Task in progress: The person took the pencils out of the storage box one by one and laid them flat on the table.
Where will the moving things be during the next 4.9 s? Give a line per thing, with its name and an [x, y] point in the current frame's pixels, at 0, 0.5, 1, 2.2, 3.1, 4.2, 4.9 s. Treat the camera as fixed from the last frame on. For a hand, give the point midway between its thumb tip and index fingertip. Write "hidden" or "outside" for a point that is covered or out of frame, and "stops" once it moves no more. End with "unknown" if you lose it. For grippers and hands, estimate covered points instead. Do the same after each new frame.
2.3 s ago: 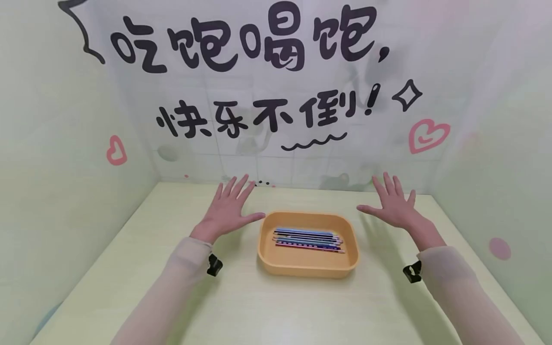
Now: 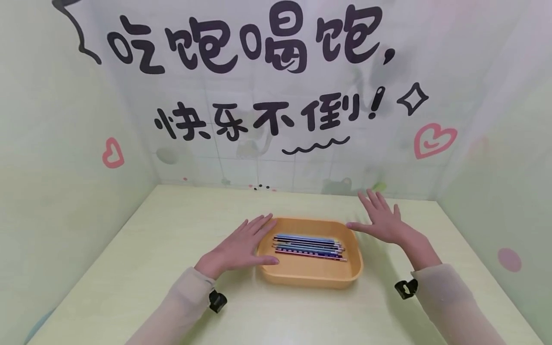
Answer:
right hand: [345, 208] [339, 211] [333, 213] [314, 216] [306, 226] [301, 240] [304, 249]

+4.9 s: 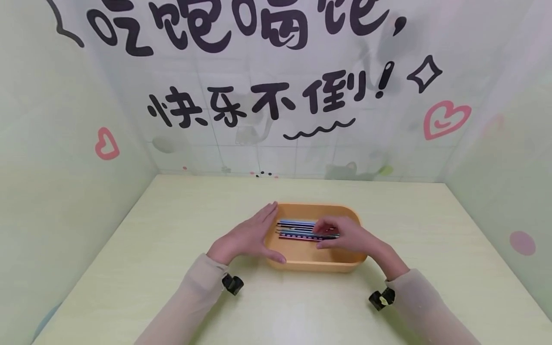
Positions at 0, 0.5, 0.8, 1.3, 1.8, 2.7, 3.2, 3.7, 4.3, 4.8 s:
red pencil: [313, 241] [313, 241] [313, 241] [313, 241] [313, 241] [313, 242] [313, 238] [316, 229] [340, 210] [361, 204]
right hand: [308, 240] [307, 242] [308, 242] [307, 241] [307, 241] [307, 243] [309, 242] [316, 234] [340, 216] [358, 209]

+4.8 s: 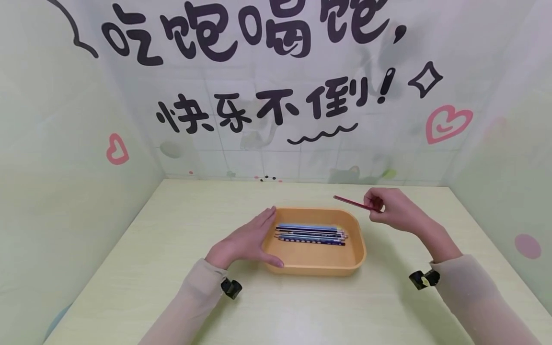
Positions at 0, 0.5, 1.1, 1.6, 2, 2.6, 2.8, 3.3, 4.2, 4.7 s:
red pencil: [364, 206] [385, 208] [397, 217] [398, 223] [396, 227] stops
right hand: [362, 211] [381, 212] [390, 219] [390, 224] [387, 228] [387, 230] [388, 231] [387, 232] [383, 229] [375, 224]

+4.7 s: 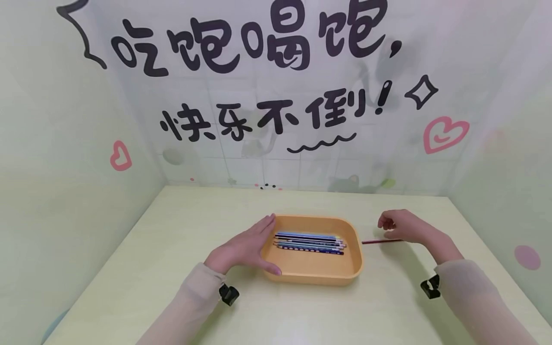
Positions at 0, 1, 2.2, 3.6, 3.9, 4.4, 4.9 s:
right hand: [373, 232] [346, 233] [326, 240] [307, 248] stops

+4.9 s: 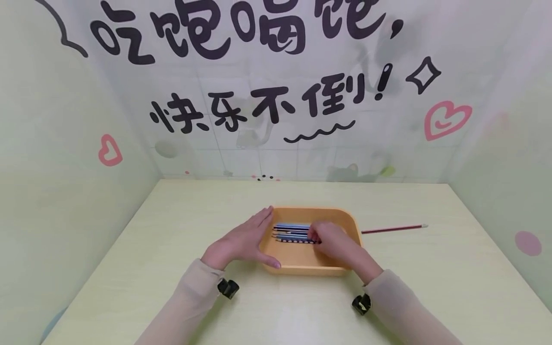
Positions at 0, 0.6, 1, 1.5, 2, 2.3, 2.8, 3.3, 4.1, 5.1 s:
dark blue dotted pencil: [309, 241] [308, 246] [307, 246] [309, 236] [311, 230] [319, 228] [338, 223] [358, 220] [385, 224] [391, 233]
right hand: [305, 243] [303, 247] [301, 248] [308, 240] [311, 235] [317, 232] [334, 224] [355, 220] [381, 225] [383, 234]

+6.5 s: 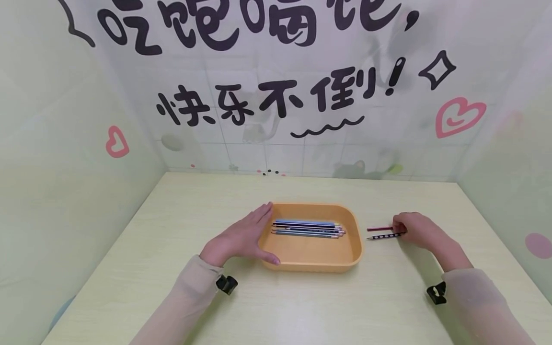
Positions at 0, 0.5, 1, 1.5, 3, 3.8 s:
right hand: [392, 234] [391, 233] [385, 225] [375, 219] [337, 221] [313, 229]

